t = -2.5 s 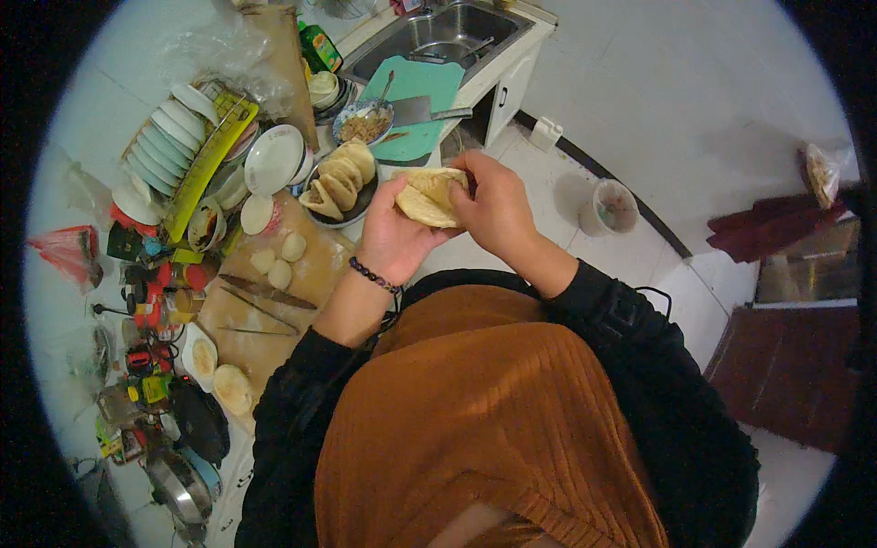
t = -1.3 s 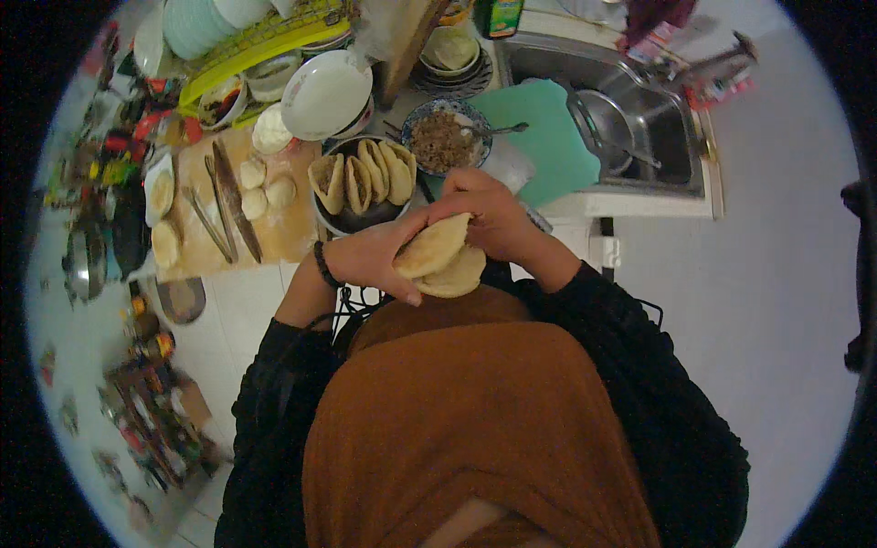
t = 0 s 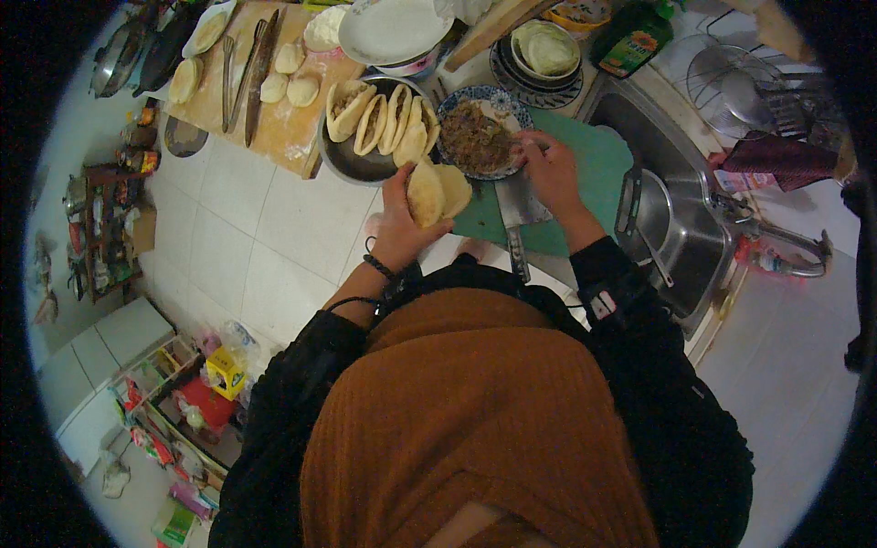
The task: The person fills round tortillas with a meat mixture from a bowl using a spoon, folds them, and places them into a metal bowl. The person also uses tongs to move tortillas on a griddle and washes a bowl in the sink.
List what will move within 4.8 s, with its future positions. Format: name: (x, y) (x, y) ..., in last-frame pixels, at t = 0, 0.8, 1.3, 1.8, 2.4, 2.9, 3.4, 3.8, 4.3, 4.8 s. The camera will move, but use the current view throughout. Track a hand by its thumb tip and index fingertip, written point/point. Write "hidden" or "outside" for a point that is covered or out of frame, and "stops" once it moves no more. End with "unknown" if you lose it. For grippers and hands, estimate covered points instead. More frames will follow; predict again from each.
split round flatbread: (437, 193) (436, 166) (467, 155) (411, 186) (408, 184) (457, 154) (440, 154) (380, 175) (405, 165) (457, 138)
metal spoon: (510, 141) (529, 132) (525, 144) (522, 156) (514, 147) (528, 152) (513, 143) (505, 139) (521, 133) (524, 132)
left hand: (450, 223)/(408, 164) (453, 198)/(405, 135) (486, 191)/(439, 118) (432, 215)/(384, 155) (428, 214)/(378, 155) (474, 190)/(425, 122) (457, 189)/(410, 131) (405, 204)/(357, 157) (424, 195)/(377, 140) (474, 175)/(428, 111)
right hand: (527, 138)/(516, 137) (569, 128)/(550, 127) (501, 193)/(494, 182) (536, 153)/(533, 153) (537, 143)/(520, 141) (546, 158)/(530, 152) (557, 140)/(551, 131) (518, 127)/(506, 125) (552, 125)/(533, 126) (498, 174)/(493, 153)

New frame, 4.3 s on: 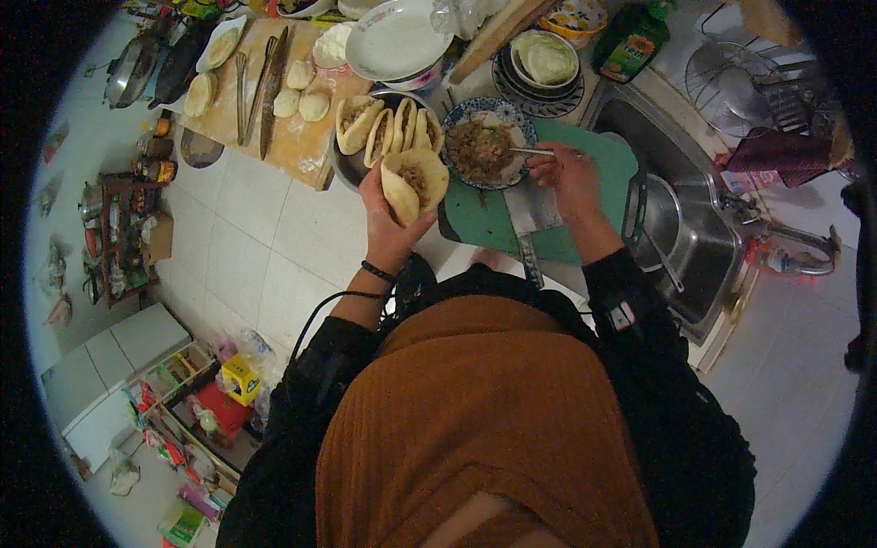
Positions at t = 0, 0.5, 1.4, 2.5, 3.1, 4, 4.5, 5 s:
split round flatbread: (414, 185) (464, 157) (379, 182) (380, 159) (368, 203) (280, 276) (350, 215) (393, 177)
metal spoon: (526, 151) (533, 150) (544, 149) (574, 70) stops
metal bowl of stuffed flatbreads: (385, 138) (385, 138) (385, 138) (386, 131) (346, 174) (246, 281) (392, 158) (487, 109)
blue patterned bowl of meat filling: (489, 142) (489, 142) (489, 142) (489, 142) (489, 142) (489, 142) (489, 142) (614, 82)
left hand: (433, 214)/(385, 161) (481, 194)/(434, 132) (404, 206)/(352, 169) (372, 164)/(379, 166) (343, 202)/(351, 197) (272, 272)/(274, 262) (327, 251)/(314, 239) (326, 245)/(328, 235)
right hand: (557, 141)/(538, 143) (500, 195)/(496, 174) (542, 158)/(546, 154) (394, 165)/(394, 147) (521, 206)/(522, 203) (566, 167)/(566, 167) (602, 153)/(603, 154) (619, 114)/(614, 114)

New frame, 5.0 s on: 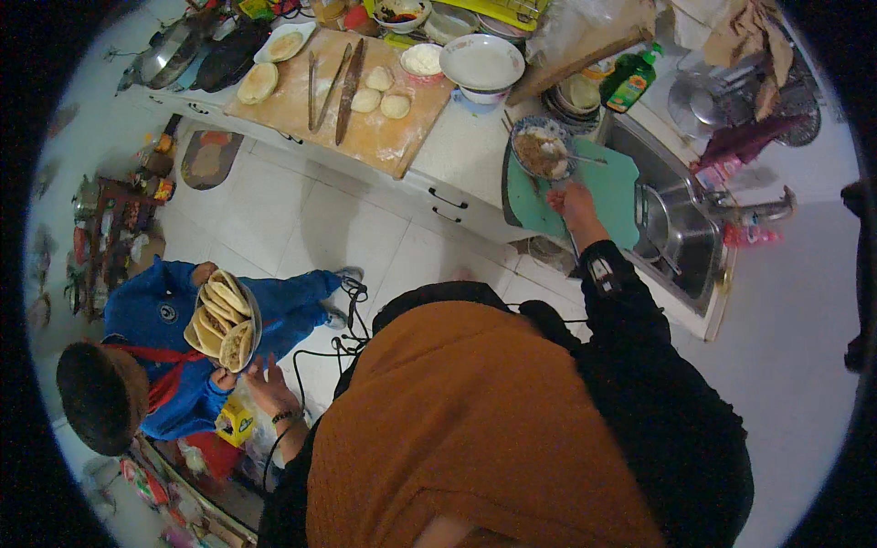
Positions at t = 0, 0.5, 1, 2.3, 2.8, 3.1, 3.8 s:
blue patterned bowl of meat filling: (543, 149) (518, 142) (469, 135) (486, 139) (485, 124) stops
left hand: (246, 370)/(250, 358) (289, 375)/(298, 371) (279, 359)/(287, 358) (221, 284)/(224, 282) (201, 247)/(213, 252) (226, 246)/(215, 234) (243, 264)/(244, 261)
right hand: (565, 183)/(560, 183) (532, 186)/(536, 185) (491, 173)/(491, 180) (506, 176)/(514, 167) (551, 184)/(548, 198) (583, 194)/(590, 193) (472, 76)/(459, 87)

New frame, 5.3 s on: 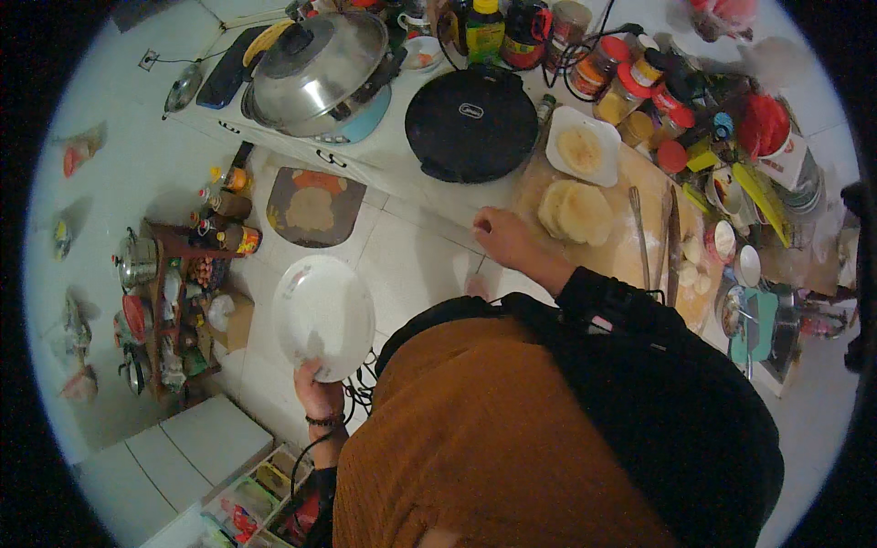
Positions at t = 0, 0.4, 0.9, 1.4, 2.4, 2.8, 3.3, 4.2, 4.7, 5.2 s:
large white plate: (323, 318) (263, 267) (229, 220) (220, 221) (225, 122) (229, 120) hidden hidden hidden hidden
black electric griddle lid: (470, 123) (471, 122) (504, 33) (490, 91) (471, 120) (463, 118) stops
round flatbread: (584, 214) (584, 214) (584, 214) (584, 214) (584, 214) (584, 214) (578, 192) (576, 182) (562, 175) (585, 210)
steel cleaver: (751, 326) (751, 326) (751, 326) (751, 326) (751, 326) (751, 326) (751, 326) (751, 326) (746, 295) (741, 336)
left hand: (312, 360)/(311, 335) (252, 305)/(256, 291) (218, 252)/(227, 242) (218, 255)/(224, 244) (227, 139)/(235, 141) (251, 173)/(254, 180) (316, 143)/(323, 148) (551, 201)/(568, 155) (546, 159)/(554, 161) (570, 207)/(556, 198)
right hand: (469, 232)/(475, 227) (457, 185)/(457, 173) (526, 10)/(541, 3) (520, 118)/(528, 107) (456, 196)/(473, 179) (493, 242)/(498, 255) (579, 219)/(589, 223) (737, 328)/(740, 327) (748, 329)/(753, 321) (725, 372)/(719, 369)

